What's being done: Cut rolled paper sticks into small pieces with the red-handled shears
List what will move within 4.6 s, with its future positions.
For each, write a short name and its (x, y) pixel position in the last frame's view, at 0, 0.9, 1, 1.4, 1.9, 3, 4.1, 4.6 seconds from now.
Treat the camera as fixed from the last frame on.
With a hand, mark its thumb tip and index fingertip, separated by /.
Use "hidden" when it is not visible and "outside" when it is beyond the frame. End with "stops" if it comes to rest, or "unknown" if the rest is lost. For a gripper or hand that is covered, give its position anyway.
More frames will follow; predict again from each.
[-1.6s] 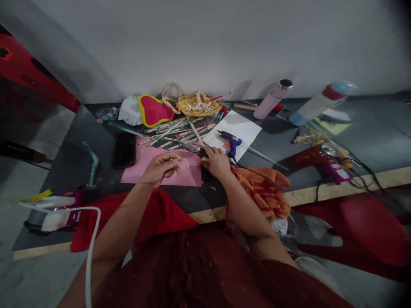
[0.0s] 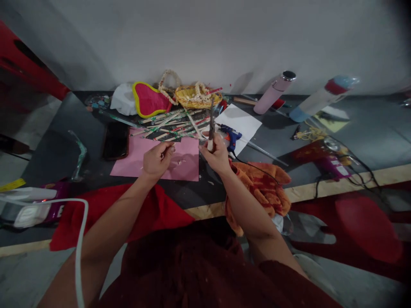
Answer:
red-handled shears: (211, 135) (185, 145) (184, 145) (185, 146) (185, 148) (189, 143) (198, 141) (198, 141)
thin pale rolled paper stick: (171, 147) (164, 147) (164, 147) (165, 148) (166, 150) (160, 136) (182, 160) (183, 160)
left hand: (173, 149)/(174, 145) (170, 145)/(172, 145) (170, 146)/(173, 146) (172, 148)/(174, 149) (172, 149)/(175, 153) (163, 139)/(165, 145) (183, 161)/(185, 161) (183, 159)/(186, 161)
right hand: (200, 146)/(201, 134) (195, 159)/(188, 149) (195, 159)/(188, 149) (193, 159)/(189, 151) (192, 158)/(189, 141) (192, 157)/(194, 135) (186, 155)/(188, 167) (190, 155)/(189, 166)

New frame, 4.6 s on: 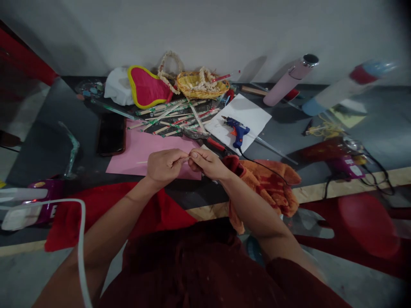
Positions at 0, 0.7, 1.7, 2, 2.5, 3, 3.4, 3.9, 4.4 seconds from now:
thin pale rolled paper stick: (185, 158) (175, 152) (184, 155) (179, 151) (173, 146) (180, 149) (183, 153) stops
left hand: (185, 157)/(188, 159) (179, 150)/(180, 149) (186, 156)/(185, 155) (182, 151)/(183, 149) (175, 147)/(178, 144) (179, 150)/(182, 148) (184, 153)/(187, 151) stops
right hand: (193, 153)/(192, 164) (194, 157)/(187, 156) (191, 156)/(188, 156) (194, 152)/(192, 154) (184, 160)/(181, 156) (190, 153)/(189, 152) (189, 153)/(192, 149) (189, 155)/(191, 145) (188, 156)/(189, 155)

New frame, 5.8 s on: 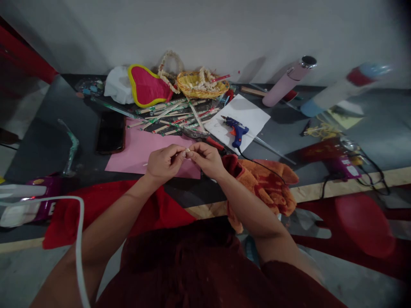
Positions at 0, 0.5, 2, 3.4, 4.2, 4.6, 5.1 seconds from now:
red-handled shears: (204, 138) (204, 138) (204, 138) (212, 133) (213, 129) (192, 138) (187, 141)
thin pale rolled paper stick: (184, 151) (184, 151) (184, 152) (174, 144) (167, 135) (167, 135) (165, 143)
left hand: (185, 154)/(186, 151) (185, 154)/(183, 152) (184, 154)/(184, 153) (176, 148)/(176, 145) (169, 138)/(169, 138) (168, 137)/(168, 138) (174, 142)/(173, 144)
right hand: (188, 153)/(188, 154) (188, 153)/(189, 154) (188, 154)/(189, 155) (207, 137)/(211, 137) (214, 148)/(212, 140) (203, 154)/(195, 142) (201, 157)/(191, 145)

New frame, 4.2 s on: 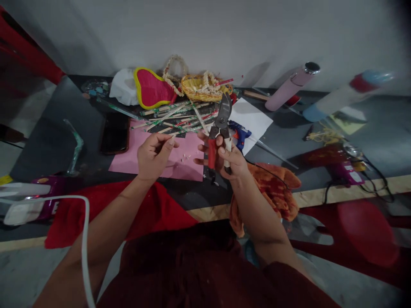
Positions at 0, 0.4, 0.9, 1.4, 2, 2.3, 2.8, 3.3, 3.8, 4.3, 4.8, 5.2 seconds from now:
red-handled shears: (219, 133) (196, 141) (192, 144) (192, 146) (193, 145) (193, 147) (192, 146) (195, 146) (196, 146) (196, 149) (199, 150) (214, 138)
thin pale rolled paper stick: (172, 138) (171, 137) (169, 145) (170, 147) (171, 147) (169, 149) (167, 147) (171, 148) (170, 149) (170, 153) (172, 151) (171, 143)
left hand: (174, 140)/(173, 140) (173, 139)/(173, 140) (179, 144)/(177, 146) (179, 146)/(178, 147) (180, 147)/(179, 147) (182, 147)/(179, 151) (180, 146)/(176, 150) (182, 148)/(180, 152) (182, 147)/(179, 152) (183, 153)/(179, 158) (177, 149)/(175, 155) (179, 144)/(179, 145)
right hand: (218, 151)/(216, 144) (206, 157)/(199, 145) (204, 160)/(195, 148) (198, 158)/(198, 136) (203, 155)/(198, 138) (204, 159)/(196, 137) (202, 155)/(195, 141) (205, 156)/(198, 136) (206, 153)/(198, 139) (207, 155)/(196, 140) (207, 154)/(200, 136) (209, 149)/(216, 133)

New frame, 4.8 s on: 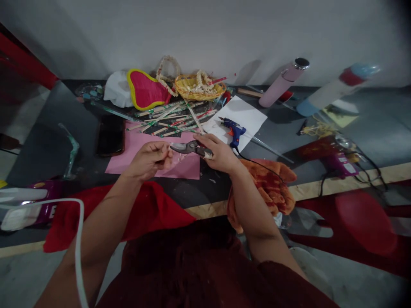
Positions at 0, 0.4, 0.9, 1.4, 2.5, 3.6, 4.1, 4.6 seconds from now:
red-handled shears: (193, 148) (208, 136) stops
thin pale rolled paper stick: (166, 150) (166, 143) (174, 152) (181, 156) (175, 145) (175, 149) (180, 153) (181, 153)
left hand: (171, 148)/(169, 154) (173, 143)/(174, 144) (179, 153)/(180, 155) (182, 158)/(183, 160) (176, 148)/(179, 143) (177, 151)/(179, 148) (180, 155)/(183, 153) (183, 155)/(183, 153)
right hand: (202, 152)/(194, 134) (204, 147)/(211, 132) (185, 154)/(183, 157) (187, 153)/(188, 163) (192, 155)/(185, 153) (189, 153)/(184, 154) (188, 155)/(186, 150) (188, 154)/(186, 149)

